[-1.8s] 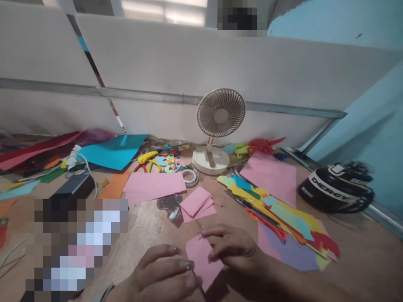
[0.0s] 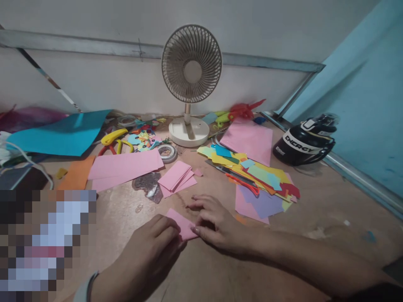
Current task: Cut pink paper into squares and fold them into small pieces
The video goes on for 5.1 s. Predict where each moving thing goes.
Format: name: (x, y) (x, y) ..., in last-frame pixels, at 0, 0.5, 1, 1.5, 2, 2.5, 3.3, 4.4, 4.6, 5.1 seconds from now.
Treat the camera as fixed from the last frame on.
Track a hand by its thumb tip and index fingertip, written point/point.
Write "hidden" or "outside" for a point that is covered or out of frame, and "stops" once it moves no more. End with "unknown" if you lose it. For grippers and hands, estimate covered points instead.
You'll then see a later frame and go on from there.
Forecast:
left hand: (183, 239)/(178, 247) (179, 247)/(196, 237) (187, 250)/(193, 240) (187, 249)/(193, 240) (188, 247)/(194, 240) (188, 250)/(191, 242) (185, 266)/(185, 247) (166, 255)/(178, 233) (183, 287)/(190, 244) (180, 257)/(184, 242)
right hand: (194, 229)/(196, 232) (193, 221)/(195, 225) (201, 216)/(197, 221) (207, 239)/(198, 223) (205, 248)/(196, 228) (205, 255)/(196, 231) (205, 265)/(197, 230) (191, 235)/(187, 233) (181, 220)/(181, 208) (182, 218)/(180, 207)

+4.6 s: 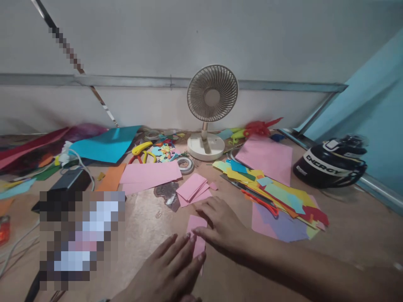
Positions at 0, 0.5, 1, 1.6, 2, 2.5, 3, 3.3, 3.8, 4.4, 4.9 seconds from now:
left hand: (197, 299)/(205, 255) (194, 268)/(199, 253) (187, 264)/(200, 256) (186, 250)/(196, 236) (187, 244)/(194, 231) (184, 242)/(194, 235) (185, 239)/(195, 232) (188, 244)/(195, 234) (186, 244)/(197, 233) stops
right hand: (196, 230)/(197, 218) (198, 229)/(196, 217) (202, 226)/(200, 219) (200, 224)/(199, 227) (203, 225)/(200, 228) (202, 235)/(197, 234) (204, 240)/(198, 233) (205, 245)/(199, 234) (211, 243)/(207, 238) (207, 264)/(199, 226) (216, 268)/(204, 226)

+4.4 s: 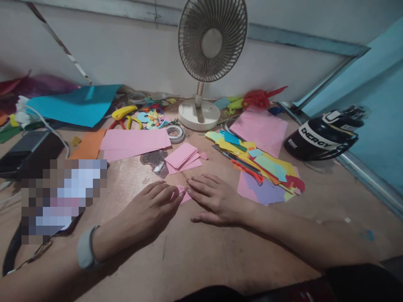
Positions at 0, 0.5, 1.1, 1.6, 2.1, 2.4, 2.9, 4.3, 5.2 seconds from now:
small pink paper piece: (184, 194) (185, 194) (184, 194) (184, 194) (184, 195) (182, 194) (179, 195) (173, 193) (180, 194)
left hand: (172, 207)/(183, 198) (170, 207)/(184, 199) (170, 208)/(180, 202) (170, 208)/(183, 200) (174, 204)/(182, 200) (172, 203)/(175, 205) (174, 204)/(177, 188) (176, 179)/(180, 190) (172, 205)/(183, 198)
right hand: (192, 222)/(186, 191) (200, 225)/(191, 191) (191, 213)/(182, 188) (203, 218)/(192, 194) (189, 197)/(197, 191) (186, 196)/(189, 189) (180, 196)/(178, 188) (181, 188)/(186, 193) (188, 191)/(187, 196)

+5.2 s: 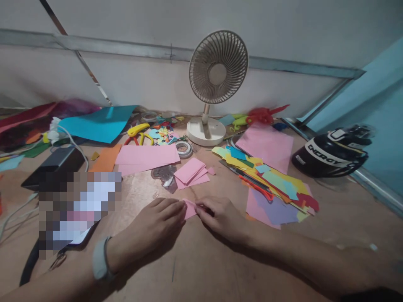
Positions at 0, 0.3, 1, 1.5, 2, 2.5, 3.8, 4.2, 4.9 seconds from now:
left hand: (182, 221)/(192, 214) (181, 221)/(189, 218) (181, 222)/(185, 222) (179, 221)/(183, 221) (186, 225)/(194, 207) stops
right hand: (197, 207)/(196, 212) (199, 214)/(194, 216) (197, 223)/(194, 223) (196, 225)/(192, 224) (192, 230)/(194, 229) (193, 228)/(196, 229) (194, 227)/(194, 221) (194, 226)/(192, 217) (198, 224)/(199, 225)

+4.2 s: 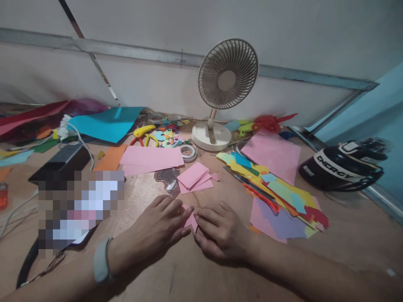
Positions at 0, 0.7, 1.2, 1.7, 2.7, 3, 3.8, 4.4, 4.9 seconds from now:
small pink paper piece: (191, 220) (191, 220) (191, 219) (189, 218) (188, 218) (192, 224) (191, 208) (195, 208) (196, 212)
left hand: (190, 227)/(194, 213) (189, 228)/(193, 214) (188, 230)/(191, 220) (187, 232)/(187, 230) (187, 233)/(183, 236) (189, 244)/(193, 226) (187, 245)/(196, 218) (196, 272)/(207, 219) (196, 275)/(207, 225)
right hand: (195, 234)/(193, 224) (200, 232)/(200, 234) (202, 229)/(200, 233) (198, 233)/(193, 225) (192, 225)/(188, 216) (200, 217)/(193, 215) (198, 219)/(191, 217) (198, 209)/(203, 211) (194, 208)/(201, 208)

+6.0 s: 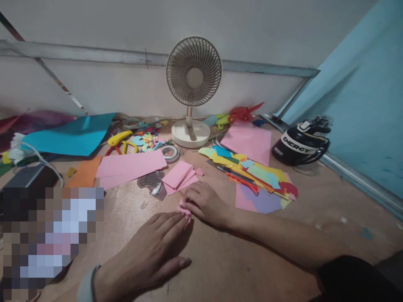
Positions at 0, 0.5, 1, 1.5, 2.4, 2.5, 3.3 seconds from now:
left hand: (189, 263)/(196, 223) (195, 262)/(198, 219) (195, 260)/(198, 220) (195, 259)/(197, 222) stops
right hand: (181, 205)/(186, 205) (181, 206)/(187, 203) (181, 204)/(187, 202) (180, 203)/(186, 202) (188, 204)/(192, 202) (190, 208)/(194, 205) (188, 201)/(190, 196)

